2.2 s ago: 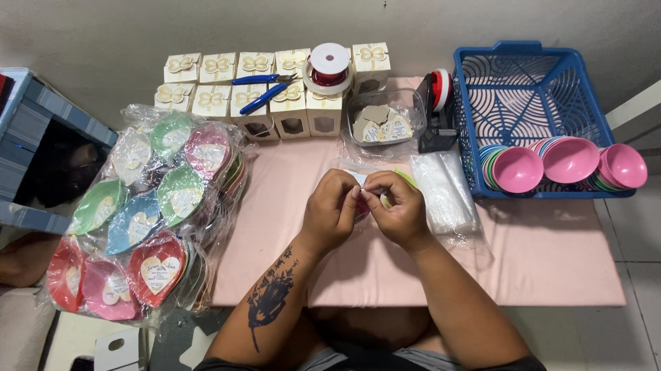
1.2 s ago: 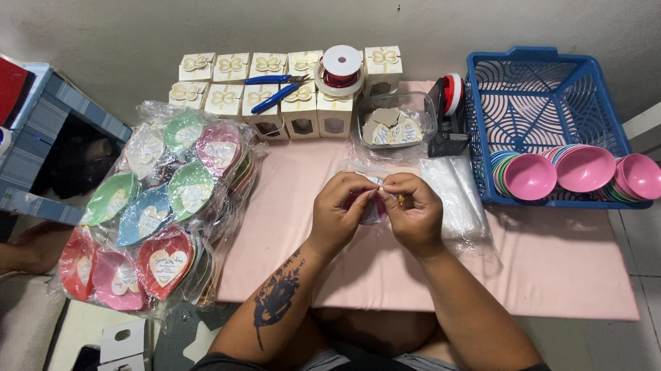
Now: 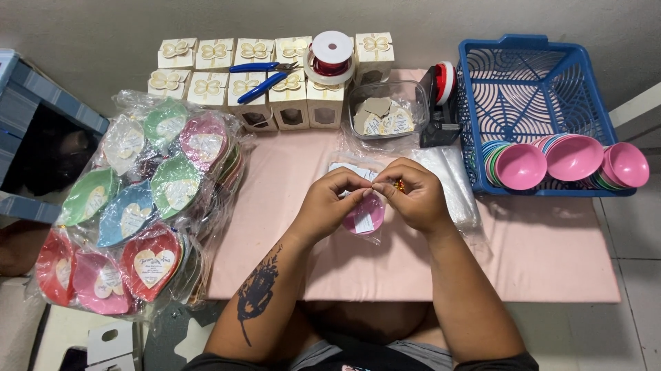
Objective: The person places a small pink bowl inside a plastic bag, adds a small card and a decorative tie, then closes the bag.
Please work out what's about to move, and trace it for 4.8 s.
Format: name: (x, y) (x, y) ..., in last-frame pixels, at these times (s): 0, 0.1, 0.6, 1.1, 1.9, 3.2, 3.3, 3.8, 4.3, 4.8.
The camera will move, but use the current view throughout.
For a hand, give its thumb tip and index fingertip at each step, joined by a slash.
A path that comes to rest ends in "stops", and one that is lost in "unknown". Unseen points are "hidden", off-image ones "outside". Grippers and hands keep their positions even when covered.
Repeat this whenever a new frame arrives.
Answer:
pink bowl wrapped in plastic with card: (364, 213) (365, 212) (365, 213) (365, 205) (372, 203) stops
left hand: (368, 190)/(369, 183) (368, 191)/(369, 184) (368, 190)/(369, 184) (363, 178)/(362, 173) (366, 183)/(367, 180) (369, 180)/(372, 180) (371, 179)/(370, 177) (370, 180)/(372, 177) (374, 186)/(373, 176) (372, 184)/(369, 168)
right hand: (373, 185)/(376, 180) (376, 184)/(377, 180) (374, 183)/(373, 180) (375, 179)/(374, 175) (383, 177)/(380, 176) (380, 182)/(382, 183) (380, 181)/(383, 182) (380, 177)/(383, 178) (389, 170)/(387, 168) (378, 175)/(382, 176)

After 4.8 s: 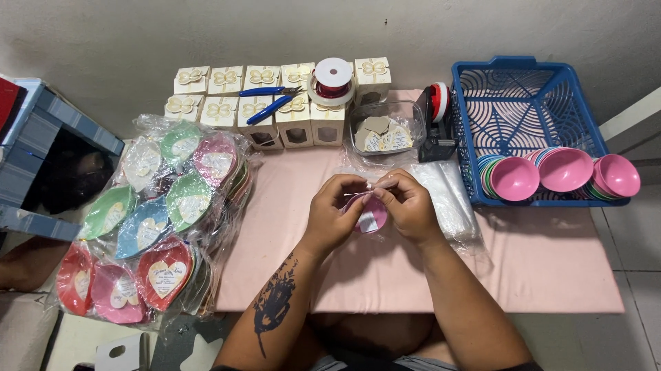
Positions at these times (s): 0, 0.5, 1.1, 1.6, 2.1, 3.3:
pink bowl wrapped in plastic with card: (369, 214) (363, 201) (351, 205) (346, 203) (368, 188) (401, 165)
left hand: (367, 196)/(364, 181) (343, 183)/(353, 177) (335, 182)/(349, 186) (329, 181)/(348, 179) (326, 180)/(333, 158) (340, 199)/(341, 177)
right hand: (374, 188)/(377, 189) (386, 178)/(385, 187) (379, 191)/(380, 210) (373, 191)/(373, 212) (397, 188)/(393, 213) (423, 176)/(422, 170)

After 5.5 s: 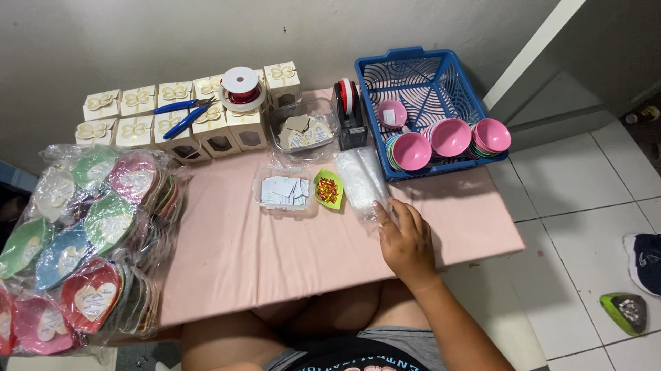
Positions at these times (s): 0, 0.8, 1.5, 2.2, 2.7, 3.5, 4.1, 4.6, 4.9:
clear plastic bag: hidden hidden hidden hidden hidden hidden hidden (372, 192) (386, 221)
left hand: outside (369, 222)/(371, 194) (363, 204)/(365, 192) (364, 200)/(364, 197) (363, 201)/(364, 196) (371, 214)/(370, 198) (374, 218)/(373, 200) (371, 216)/(371, 204) (368, 212)/(368, 204)
right hand: (383, 227)/(377, 206) (382, 227)/(380, 217) (378, 214)/(373, 209) (374, 215)/(373, 213) (375, 205)/(372, 207) (380, 201)/(379, 205) (387, 207)/(385, 209) (387, 223)/(388, 225) (404, 247)/(402, 247)

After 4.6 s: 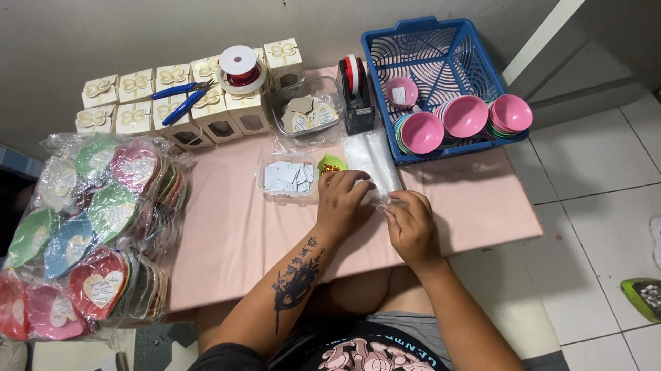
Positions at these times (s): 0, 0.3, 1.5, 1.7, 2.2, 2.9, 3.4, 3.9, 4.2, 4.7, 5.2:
small pink bowl: (421, 133) (421, 133) (421, 133) (421, 133) (421, 133) (421, 133) (421, 133) (423, 135) (388, 136) (286, 154) (296, 152)
clear plastic bag: (372, 175) (385, 205) (312, 148) (309, 149) (299, 155) (280, 161) (282, 159) (280, 160) (277, 162) (262, 158) (271, 151)
left hand: (372, 199)/(372, 187) (369, 195)/(368, 187) (283, 154)/(283, 150) (284, 153)/(283, 146) (285, 173)/(304, 154) (280, 157)/(292, 139) (283, 159)/(294, 139) (280, 160)/(291, 140) (268, 156)/(279, 140) (263, 158)/(264, 141) (284, 168)/(276, 130)
right hand: (387, 207)/(388, 209) (403, 232)/(401, 232) (333, 145)/(338, 141) (335, 146)/(335, 146) (313, 175)/(326, 177) (353, 175)/(347, 172) (439, 145)/(453, 149) (447, 145)/(452, 150) (417, 141)/(420, 150) (312, 148)/(317, 154) (317, 136)/(316, 138)

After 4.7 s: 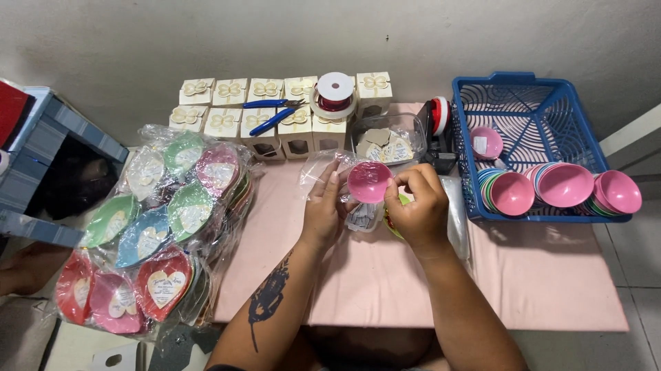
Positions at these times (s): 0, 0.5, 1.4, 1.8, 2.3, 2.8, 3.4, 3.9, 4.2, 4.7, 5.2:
small pink bowl: (370, 182) (379, 182) (338, 178) (320, 170) (325, 173) (332, 173) (348, 182) (351, 184) (355, 189) (362, 192) (362, 188)
clear plastic bag: (330, 177) (349, 175) (359, 173) (334, 162) (341, 165) (360, 170) (369, 179) (367, 181) (367, 187) stops
small white card: hidden hidden hidden hidden hidden (404, 174) (385, 178) (378, 184) (363, 198) stops
left hand: (333, 178)/(335, 161) (363, 196)/(356, 155) (335, 171)/(330, 157) (315, 167)/(309, 160) (322, 169)/(316, 160) (329, 166)/(325, 155) (352, 179)/(343, 165) (352, 180)/(346, 166) (357, 183)/(351, 167) (358, 178)/(362, 170) (352, 181)/(347, 158)
right hand: (393, 181)/(397, 188) (401, 170)/(399, 171) (400, 174)/(405, 166) (354, 209)/(350, 198) (358, 208)/(353, 200) (412, 171)/(417, 161) (401, 173)/(406, 160) (392, 181)/(401, 158) (391, 185)/(399, 155) (384, 185)/(397, 157) (381, 185)/(390, 161)

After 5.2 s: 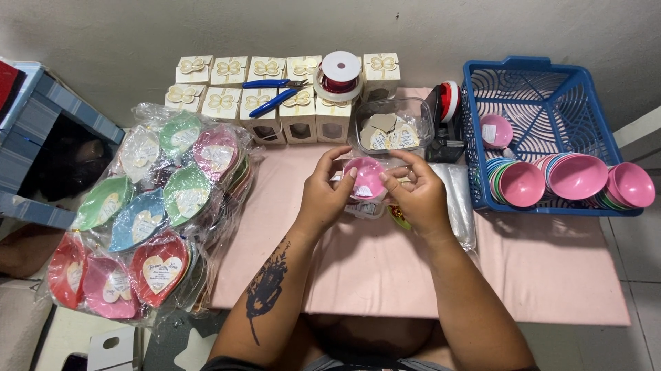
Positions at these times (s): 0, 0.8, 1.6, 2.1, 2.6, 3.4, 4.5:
small pink bowl: (364, 178) (364, 190) (339, 170) (338, 170) (350, 183) (342, 177) (352, 198)
clear plastic bag: (367, 179) (368, 190) (351, 157) (344, 157) (361, 175) (352, 170) (360, 199)
left hand: (353, 171)/(349, 147) (381, 203)/(372, 164) (346, 167)/(342, 149) (325, 163)/(340, 142) (344, 174)/(358, 158) (323, 166)/(349, 157) (351, 176)/(364, 181)
right hand: (383, 175)/(393, 151) (381, 179)/(377, 170) (399, 179)/(404, 151) (356, 203)/(351, 176) (355, 201)/(360, 182) (353, 211)/(349, 183) (367, 194)/(362, 189)

